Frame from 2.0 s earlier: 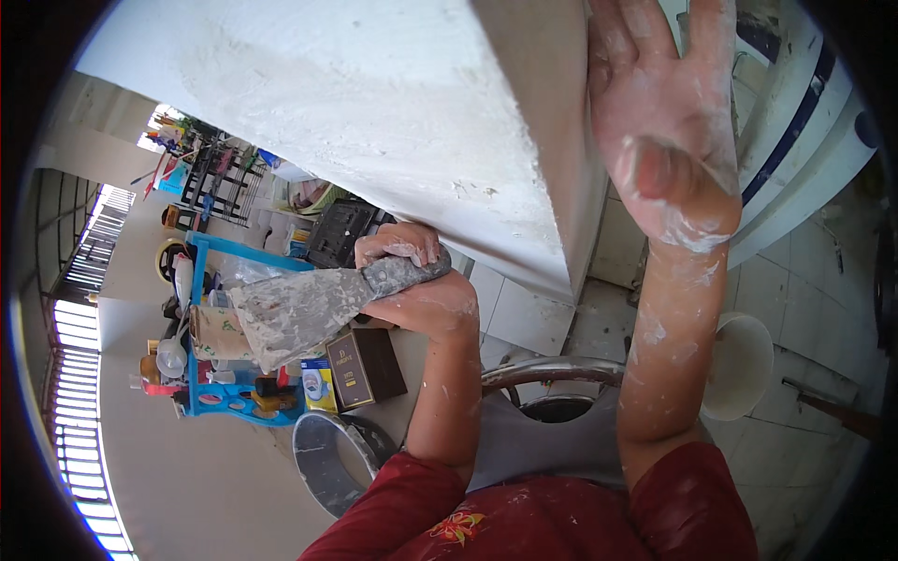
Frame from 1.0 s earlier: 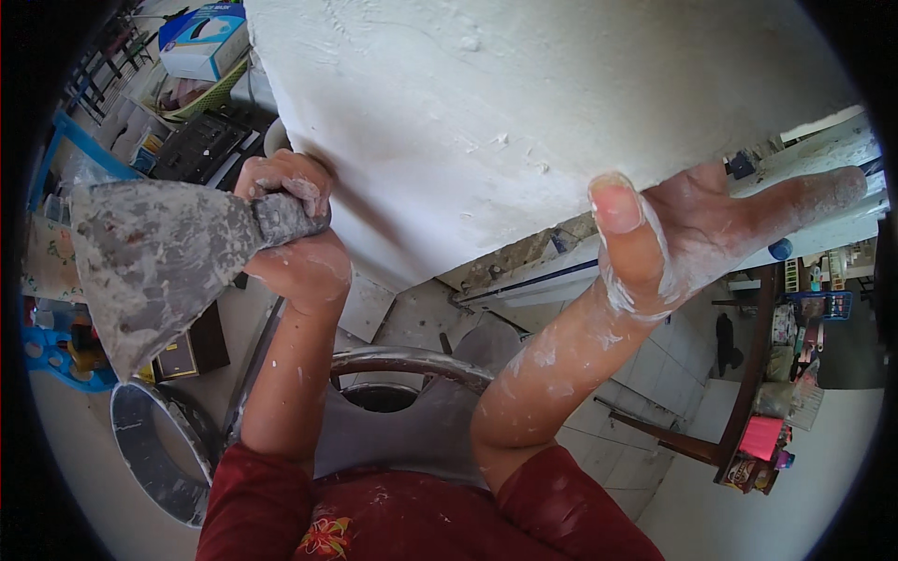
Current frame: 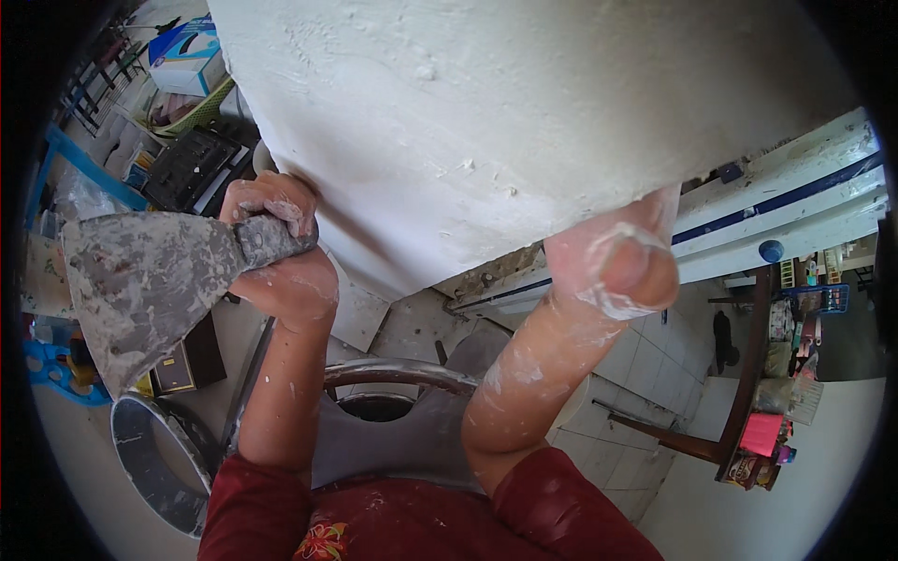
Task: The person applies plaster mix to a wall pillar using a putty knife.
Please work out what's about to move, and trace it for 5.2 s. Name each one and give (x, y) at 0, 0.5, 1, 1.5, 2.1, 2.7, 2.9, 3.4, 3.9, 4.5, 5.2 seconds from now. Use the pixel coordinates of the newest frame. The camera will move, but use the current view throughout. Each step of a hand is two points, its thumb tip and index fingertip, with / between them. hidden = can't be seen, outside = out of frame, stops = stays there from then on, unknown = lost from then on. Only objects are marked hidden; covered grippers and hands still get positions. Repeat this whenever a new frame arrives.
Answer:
plaster-covered metal putty knife: (194, 264) (198, 262) (217, 250) (266, 437) (159, 510) (147, 487) (148, 484) (150, 484) (148, 474) (148, 479) (151, 486)
left hand: (220, 243)/(277, 212) (216, 240)/(283, 211) (215, 240)/(289, 206) (288, 485)/(267, 441) outside/(173, 511) (141, 491)/(138, 469) (140, 496)/(138, 467) stops
right hand: (663, 280)/(659, 115) (664, 235)/(646, 98) (693, 233)/(689, 68) (764, 146)/(695, 40) (222, 546)/(171, 490) (162, 497)/(147, 471) (168, 498)/(154, 475) (167, 495)/(155, 473) (167, 490)/(157, 462) (168, 490)/(154, 468) (173, 497)/(158, 476)

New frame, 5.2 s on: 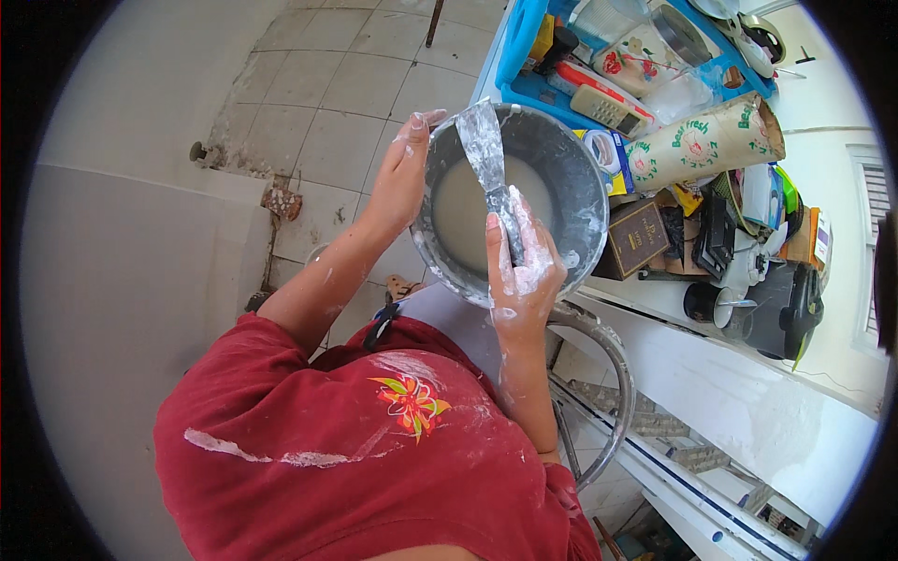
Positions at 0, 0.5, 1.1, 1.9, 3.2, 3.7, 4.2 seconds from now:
plaster-covered metal putty knife: (492, 175) (518, 190) (556, 255) (665, 410) (526, 189) (531, 224) (593, 259)
right hand: (500, 222)/(520, 199) (528, 235)/(550, 215) (579, 292)/(588, 277) (655, 456)/(678, 422) (540, 228)/(545, 199) (543, 247)/(561, 236) (616, 305)/(618, 272)

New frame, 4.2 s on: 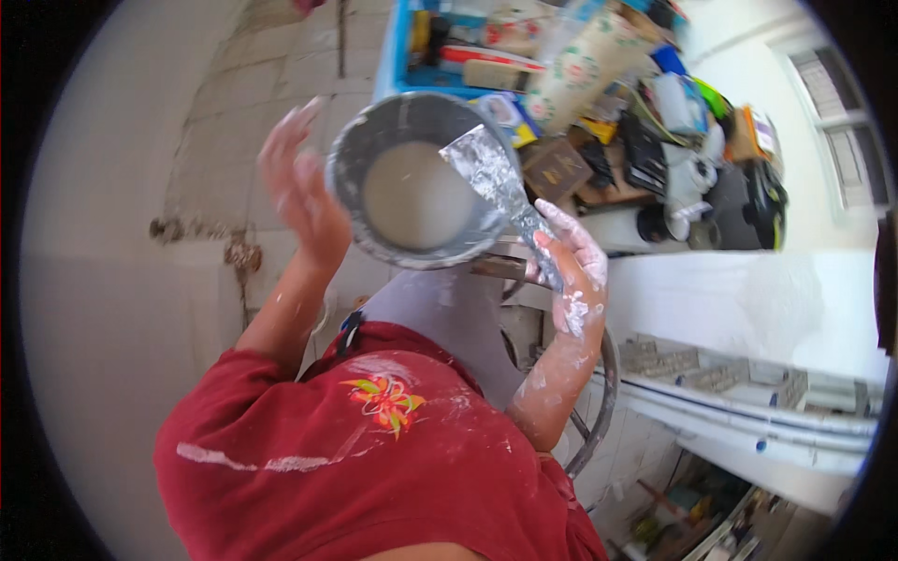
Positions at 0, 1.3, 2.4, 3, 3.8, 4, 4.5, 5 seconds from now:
plaster-covered metal putty knife: (508, 199) (723, 388) (709, 385) (713, 378) (739, 438) (743, 463) (755, 427) (751, 441)
left hand: (307, 156)/(297, 112) (593, 380)/(588, 363) (591, 385)/(588, 367) (589, 385)/(583, 367) (599, 387)/(589, 367) stops
right hand: (542, 232)/(540, 206) (728, 405)/(744, 376) (739, 387)/(743, 391) (735, 389)/(740, 386) (733, 438)/(737, 426) (730, 458)/(728, 451) (748, 429)/(740, 440) (746, 440)/(736, 448)

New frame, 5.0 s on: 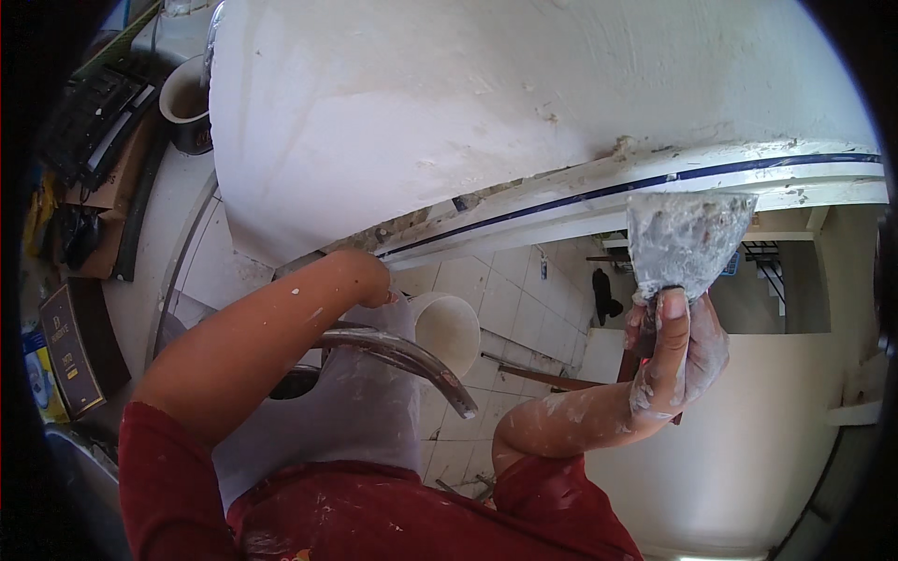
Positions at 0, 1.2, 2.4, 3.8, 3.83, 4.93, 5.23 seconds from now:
plaster-covered metal putty knife: (676, 266) (641, 241) (645, 235) (644, 346) (631, 341) (350, 387) (370, 372)
left hand: (397, 303)/(364, 293) (395, 304)/(365, 291) (395, 304)/(366, 290) (396, 304)/(373, 291) (395, 304)/(371, 290) (385, 34)/outside (418, 118)/outside
right hand: (666, 288)/(652, 289) (631, 313)/(656, 250) (645, 311)/(671, 251) (621, 391)/(620, 345) (606, 389)/(602, 344) (360, 408)/(350, 409) (376, 397)/(366, 394)

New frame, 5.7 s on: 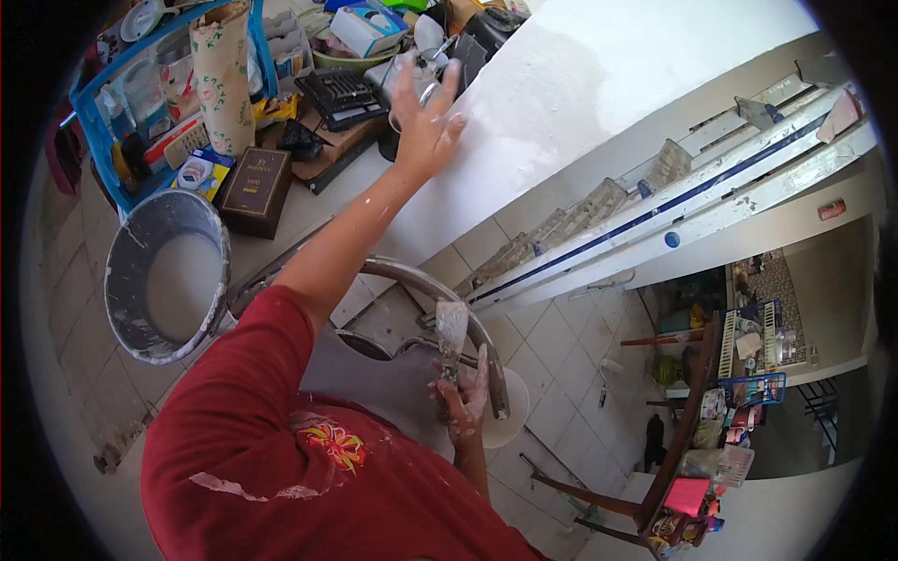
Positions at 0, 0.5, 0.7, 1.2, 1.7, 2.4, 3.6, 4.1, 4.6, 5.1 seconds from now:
plaster-covered metal putty knife: (450, 348) (477, 352) (499, 353) (697, 200) (668, 106) (643, 123) (606, 142) (587, 150) (701, 91) (634, 90)
left hand: (469, 116)/(460, 72) (455, 106)/(443, 63) (452, 111)/(420, 70) (464, 119)/(428, 83) (466, 118)/(434, 83) (465, 118)/(441, 85) (462, 116)/(449, 88) stops
right hand: (448, 379)/(457, 355) (502, 402)/(480, 360) (483, 394)/(505, 353) (741, 244)/(752, 210) (741, 71)/(732, 73) (758, 103)/(703, 83) (727, 118)/(672, 97) (683, 125)/(634, 115) (809, 80)/(766, 78) (740, 59)/(690, 58)

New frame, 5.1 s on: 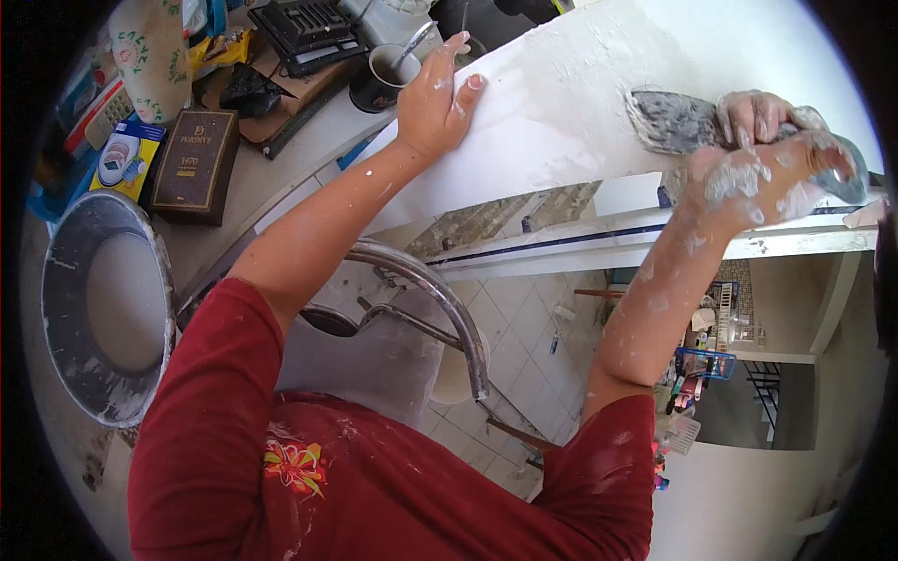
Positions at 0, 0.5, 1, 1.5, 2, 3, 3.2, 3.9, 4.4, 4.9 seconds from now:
plaster-covered metal putty knife: (718, 129) (737, 135) (693, 132) (616, 135) (619, 352) (587, 443) (586, 444) (621, 402) (691, 328) (610, 302)
left hand: (483, 76)/(463, 37) (486, 75)/(470, 38) (488, 77)/(467, 39) (489, 77)/(467, 38) (502, 75)/(483, 32) (535, 423)/(589, 368) (533, 404)/(583, 344) (398, 245)/(399, 241) (405, 242)/(400, 234) (397, 227)/(389, 215)
right hand: (838, 176)/(796, 141) (849, 185)/(808, 136) (805, 158)/(764, 118) (734, 138)/(709, 117) (709, 383)/(690, 359) (666, 475)/(656, 451) (665, 477)/(654, 453) (694, 449)/(688, 411) (716, 349)/(720, 289) (633, 345)/(625, 319)

